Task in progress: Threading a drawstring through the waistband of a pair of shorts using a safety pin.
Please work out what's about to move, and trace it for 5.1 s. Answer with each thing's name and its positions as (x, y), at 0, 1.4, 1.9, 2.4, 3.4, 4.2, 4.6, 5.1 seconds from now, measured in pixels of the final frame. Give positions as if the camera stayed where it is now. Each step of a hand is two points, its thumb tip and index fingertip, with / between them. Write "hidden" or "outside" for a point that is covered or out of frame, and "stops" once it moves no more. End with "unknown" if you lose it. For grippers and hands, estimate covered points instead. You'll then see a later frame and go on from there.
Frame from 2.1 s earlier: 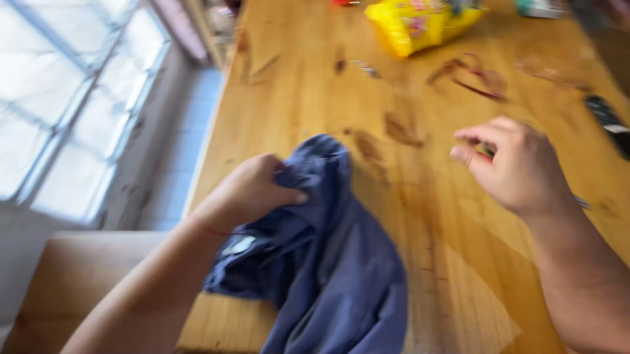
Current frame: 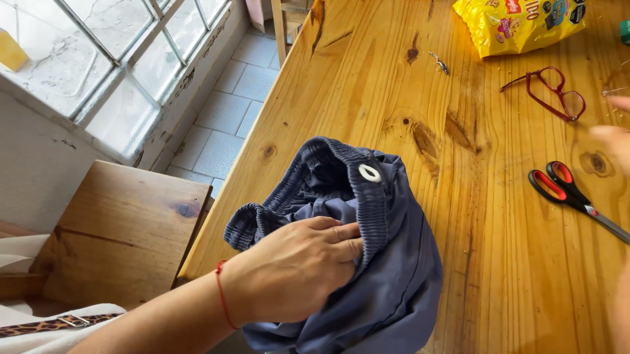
blue shorts with elastic waistband: (354, 246) (362, 276) (364, 275) (366, 265) (365, 265) (371, 264) stops
small metal scissors: hidden (512, 145) (513, 189) (498, 177) (448, 200) hidden hidden hidden
left hand: (346, 283)/(346, 277) (396, 234)/(389, 244) (397, 236)/(393, 241) (408, 257)/(405, 240) (415, 263)/(414, 247) (418, 263)/(417, 247) (426, 265)/(422, 244) (430, 267)/(423, 249)
right hand: (559, 127)/(563, 94) (530, 64)/(517, 85) (427, 222)/(416, 198) (533, 100)/(515, 113) (406, 157)/(411, 171) (401, 171)/(383, 166) (434, 57)/(421, 63) (363, 197)/(325, 195)

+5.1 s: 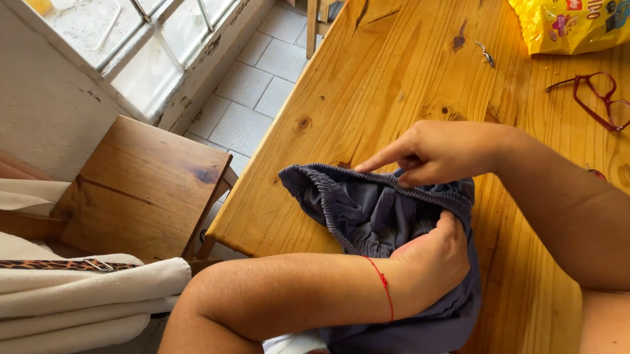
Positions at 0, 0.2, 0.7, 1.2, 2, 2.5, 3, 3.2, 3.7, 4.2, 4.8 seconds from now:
blue shorts with elastic waistband: (399, 248) (401, 246) (402, 244) (400, 245) (421, 248) (416, 210) (334, 210) (332, 202) (339, 195) (334, 196) (331, 193)
small metal scissors: hidden hidden (424, 137) hidden hidden hidden hidden hidden hidden (510, 203) (505, 199)
left hand: (456, 259)/(449, 241) (455, 258)/(445, 245) (455, 260)/(448, 243) (457, 259)/(448, 246) (487, 311)/(473, 311) (383, 265)/(388, 196) (408, 208)/(392, 194) (402, 179)/(406, 166) (444, 178)/(447, 162) (451, 183)/(456, 176) (428, 188)/(411, 183)
right hand: (403, 181)/(363, 173) (392, 183)/(381, 181) (399, 81)/(396, 89) (378, 180)/(372, 183) (399, 114)/(402, 94) (563, 75)/(539, 54) (428, 201)/(422, 170) (467, 185)/(469, 152) (469, 193)/(468, 201) (495, 182)/(485, 191) (463, 192)/(471, 162)

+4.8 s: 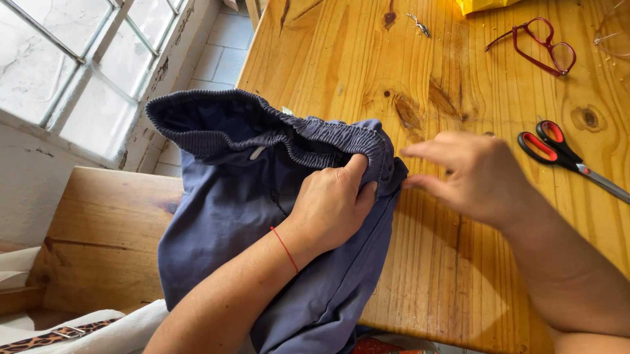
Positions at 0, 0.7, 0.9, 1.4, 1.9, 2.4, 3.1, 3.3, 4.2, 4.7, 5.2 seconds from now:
blue shorts with elastic waistband: (276, 211) (279, 212) (280, 223) (281, 223) (283, 224) (284, 225) (282, 226) (283, 226) (279, 228) (290, 234) (283, 233)
small metal scissors: (435, 187) (426, 185) (492, 93) (426, 170) hidden hidden hidden (475, 93) hidden hidden hidden
clump of blue-grey thread: hidden hidden hidden hidden hidden hidden hidden (365, 83) (359, 119) (347, 131) (338, 142)
left hand: (372, 185)/(354, 183) (365, 195)/(355, 205) (363, 205)/(360, 210) (363, 208)/(366, 213) (373, 211)/(373, 210) (374, 211)/(373, 212) (377, 214)/(378, 209) (375, 213)/(376, 210) (371, 179)/(335, 162) (321, 165)/(323, 154) (320, 143)/(313, 158)
right hand: (405, 182)/(407, 149) (414, 141)/(407, 143) (408, 133)/(404, 108) (452, 132)/(428, 150) (403, 163)/(383, 153) (394, 144)/(367, 124) (389, 152)/(396, 160) (374, 115)/(352, 85) (352, 128)/(354, 122) (354, 118)/(362, 122) (336, 200)/(333, 139)

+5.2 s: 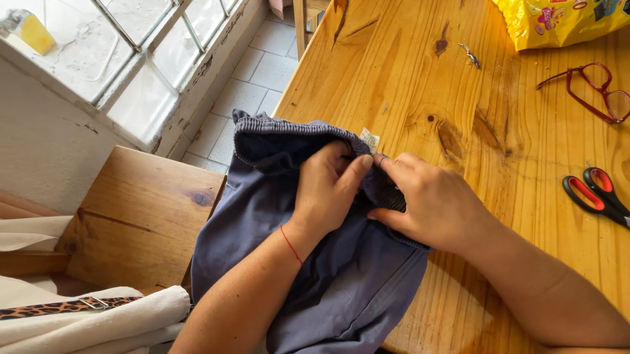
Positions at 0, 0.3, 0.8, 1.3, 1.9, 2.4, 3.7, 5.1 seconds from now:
blue shorts with elastic waistband: (315, 241) (318, 237) (325, 235) (324, 228) (329, 229) (325, 228) (323, 226) (324, 234)
small metal scissors: hidden hidden (461, 191) (454, 186) (459, 181) (453, 185) (457, 192) (479, 168)
clump of blue-grey thread: (381, 159) hidden hidden hidden hidden hidden (405, 144) (428, 162)
left hand: (364, 158)/(355, 172) (348, 145)/(353, 158) (359, 132)/(357, 138) (399, 153)/(400, 141) (381, 148)/(384, 154) (390, 156)/(386, 149) (399, 158)/(392, 158) (409, 183)/(390, 103)
right hand: (372, 216)/(377, 156) (402, 176)/(390, 163) (410, 151)/(400, 152) (412, 176)/(403, 160) (422, 154)/(410, 146) (415, 160)/(394, 145) (411, 178)/(390, 147) (434, 165)/(417, 169)

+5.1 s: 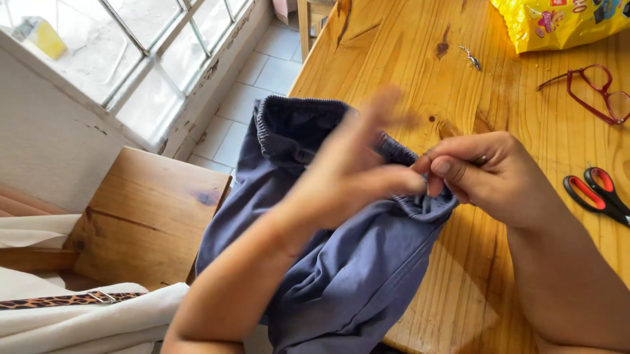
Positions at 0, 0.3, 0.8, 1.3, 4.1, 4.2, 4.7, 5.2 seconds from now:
small metal scissors: (477, 162) (482, 186) (477, 187) (472, 188) (517, 174) (518, 157) (496, 173) (468, 192)
clump of blue-grey thread: (428, 157) (458, 128) (457, 132) (455, 137) (532, 138) (551, 113) (493, 112) (430, 111)
left hand: (409, 175)/(391, 99) (455, 190)/(465, 173) (398, 128)/(398, 152) (400, 154)/(406, 103) (367, 125)/(381, 82) (442, 171)/(454, 153) (451, 165)/(460, 180) (436, 141)/(415, 85)
right hand: (434, 159)/(417, 164) (470, 122)/(449, 140) (425, 180)/(407, 138) (468, 139)/(449, 152) (558, 131)/(528, 148) (594, 98)/(559, 117) (440, 168)/(439, 177) (472, 146)/(424, 102)

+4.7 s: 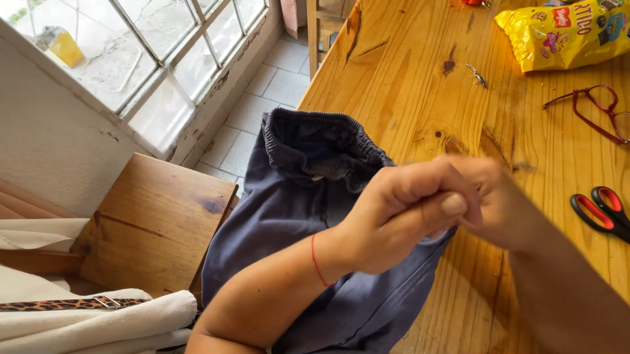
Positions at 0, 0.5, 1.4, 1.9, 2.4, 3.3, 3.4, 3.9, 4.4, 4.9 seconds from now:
blue shorts with elastic waistband: (325, 236) (325, 236) (325, 236) (343, 241) (333, 241) (346, 238) stops
small metal scissors: (497, 194) (469, 213) (464, 188) (416, 180) (454, 227) hidden hidden hidden hidden hidden
clump of blue-grey thread: (494, 134) (432, 132) (390, 136) (397, 93) stops
left hand: (451, 189)/(459, 203) (438, 161)/(417, 108) (379, 134)/(378, 137) (383, 73)/(418, 25) (389, 174)/(386, 181) (407, 212)/(406, 198) (409, 216)/(408, 202) (408, 228)/(415, 215) (408, 230)/(420, 212) (405, 201)/(412, 193)
right hand: (441, 188)/(440, 196) (473, 169)/(427, 123) (455, 145)/(452, 137) (400, 206)/(406, 167) (377, 232)/(374, 224) (416, 147)/(424, 163) (421, 146)/(429, 162) (423, 140)/(430, 153) (427, 136)/(434, 147) (423, 142)/(430, 157)

